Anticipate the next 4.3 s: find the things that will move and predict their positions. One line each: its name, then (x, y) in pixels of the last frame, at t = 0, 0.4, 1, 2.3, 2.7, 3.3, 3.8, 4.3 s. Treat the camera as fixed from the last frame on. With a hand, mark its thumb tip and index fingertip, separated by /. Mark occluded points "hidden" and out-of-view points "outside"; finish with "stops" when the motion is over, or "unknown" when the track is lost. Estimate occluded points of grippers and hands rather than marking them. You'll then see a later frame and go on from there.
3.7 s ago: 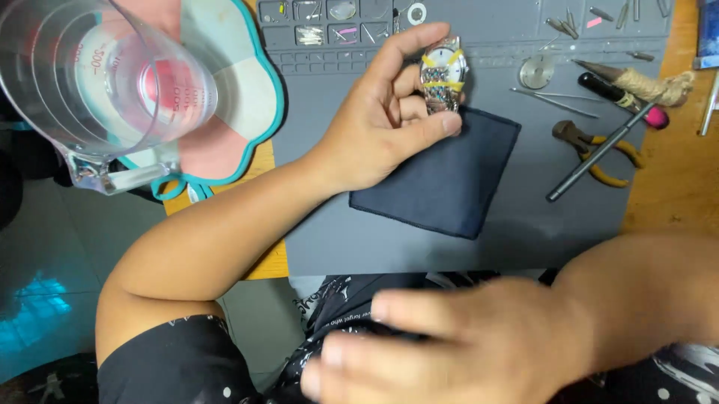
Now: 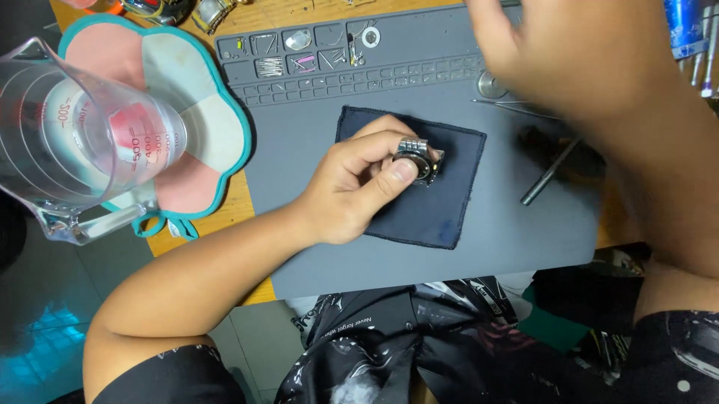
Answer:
silver metal-bracelet watch with black dial: (418, 160) (399, 152) (417, 141) (424, 122) (418, 127) (413, 127) (421, 160) (424, 170)
left hand: (411, 167)/(436, 157) (388, 130)/(426, 119) (400, 124)/(431, 103) (401, 131)/(408, 79) (398, 128)/(408, 80) (391, 116)/(403, 77) (409, 151)/(431, 106) (384, 153)/(361, 159)

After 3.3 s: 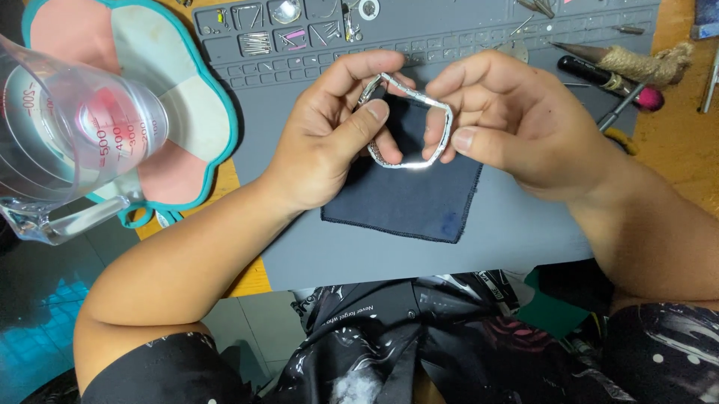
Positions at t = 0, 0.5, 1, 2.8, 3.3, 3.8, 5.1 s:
silver metal-bracelet watch with black dial: (408, 121) (417, 156) (421, 166) (428, 158) (428, 158) (436, 149) (422, 133)
dark navy cloth: (404, 174) (404, 174) (403, 165) (413, 160) stops
left hand: (383, 108)/(397, 63) (403, 148)/(429, 98) (376, 148)/(351, 155) (382, 143)/(348, 162) (407, 157)/(363, 173) (429, 217)/(410, 191) (425, 137)/(412, 136)
right hand: (453, 138)/(430, 95) (430, 167)/(420, 152) (464, 133)/(448, 118) (494, 229)/(501, 218) (553, 22)/(585, 17) (596, 20)/(621, 83) (445, 142)/(441, 148)

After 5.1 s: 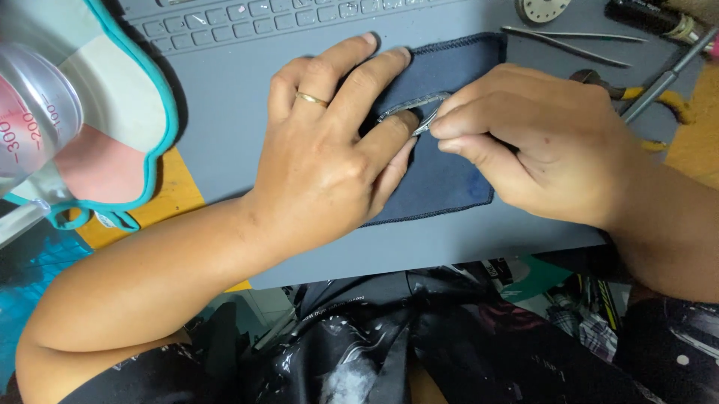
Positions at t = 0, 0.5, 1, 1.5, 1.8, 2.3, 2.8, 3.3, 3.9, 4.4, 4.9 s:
silver metal-bracelet watch with black dial: (417, 114) (405, 115) (406, 116) (401, 139) (399, 139) (403, 138) (417, 128) stops
left hand: (420, 126)/(402, 121) (430, 120)/(402, 126) (432, 125)/(398, 131) (425, 146)/(419, 137) (429, 146)/(404, 154) (422, 148)/(408, 153) (423, 149)/(409, 158) (425, 145)/(405, 154) (427, 146)/(408, 157) (430, 148)/(411, 155) (424, 140)/(405, 147)
right hand: (447, 130)/(442, 137) (444, 121)/(437, 130) (443, 122)/(427, 142) (438, 149)/(419, 144) (437, 150)/(421, 135) (434, 154)/(428, 154) (436, 147)/(443, 143) (446, 130)/(463, 155) (443, 137)/(463, 159) (443, 133)/(461, 151) (445, 139)/(461, 159)

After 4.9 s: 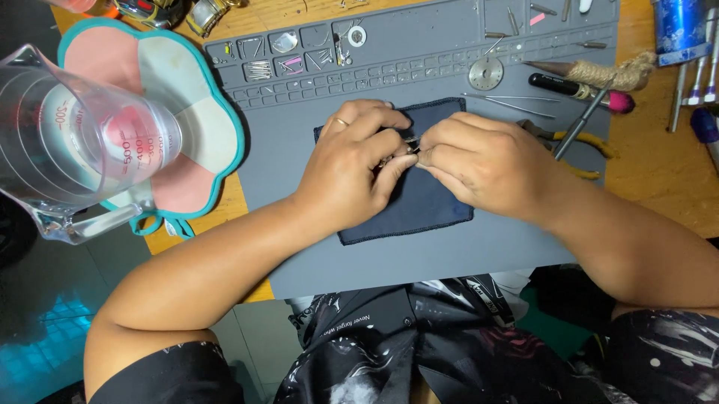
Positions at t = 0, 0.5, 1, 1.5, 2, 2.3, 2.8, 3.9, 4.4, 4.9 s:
right hand: (426, 151)/(439, 167) (436, 152)/(412, 142) (418, 156)/(410, 148) (421, 154)/(425, 155) (436, 158)/(435, 154) (430, 152)/(433, 154) (436, 152)/(443, 160) (442, 155)/(449, 160) (437, 160)/(445, 161) (439, 165)/(446, 165)

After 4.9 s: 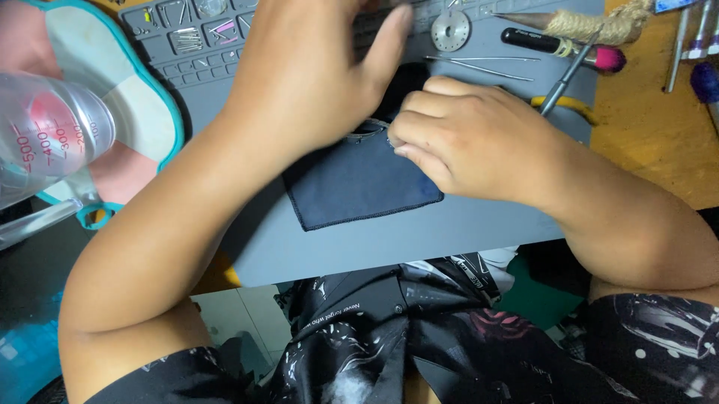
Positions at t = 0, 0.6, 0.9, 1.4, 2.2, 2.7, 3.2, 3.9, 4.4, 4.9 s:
silver metal-bracelet watch with black dial: (373, 131) (342, 122) (352, 135) (341, 123) (358, 130) (347, 127) stops
small metal pin tool: hidden hidden hidden (380, 163) (367, 143) (366, 141) (364, 140) (360, 149) stops
left hand: (382, 43)/(377, 40) (324, 127)/(334, 121) (333, 133)/(327, 125) (337, 177)/(303, 157) (360, 143)/(331, 149) (351, 142)/(320, 149) (352, 137)/(348, 129) (359, 144)/(334, 146) stops
right hand: (403, 144)/(410, 144) (380, 131)/(374, 126) (374, 139)/(386, 142) (394, 154)/(395, 157) (385, 127)/(371, 135) (379, 148)/(377, 139) (374, 138)/(374, 139) (363, 146)/(365, 147) (362, 146)/(365, 146) (369, 143)/(365, 146)

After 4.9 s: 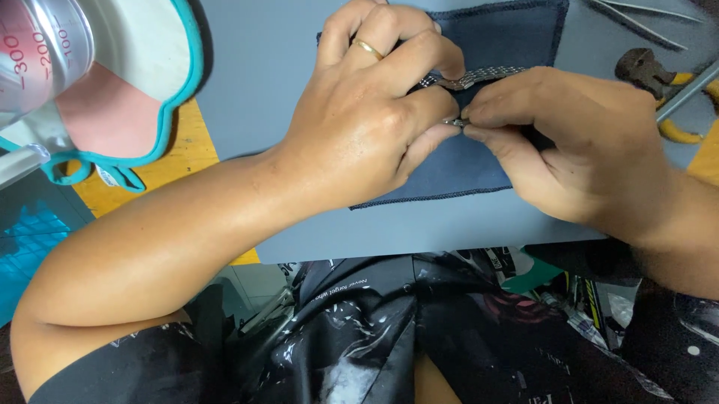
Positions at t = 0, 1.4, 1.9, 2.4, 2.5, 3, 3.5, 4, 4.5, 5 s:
silver metal-bracelet watch with black dial: (455, 88) (478, 98) (469, 109) (467, 105) (469, 105) (474, 104) (475, 107) (471, 107) (466, 103) (463, 102)
left hand: (462, 116)/(430, 111) (462, 137)/(436, 138) (465, 133)/(436, 130) (458, 131)/(436, 126) (451, 127)/(430, 134) (469, 137)/(436, 131) (473, 138)/(433, 131) (474, 136)/(428, 129) (465, 128)/(429, 122) (457, 119)/(433, 119)
right hand: (476, 116)/(476, 121) (485, 150)/(487, 174) (473, 134)/(487, 145) (473, 141)/(470, 153) (479, 135)/(479, 149) (466, 136)/(479, 140) (462, 141)/(467, 134) (475, 138)/(487, 141) (469, 151)/(483, 143) (466, 133)/(473, 136)

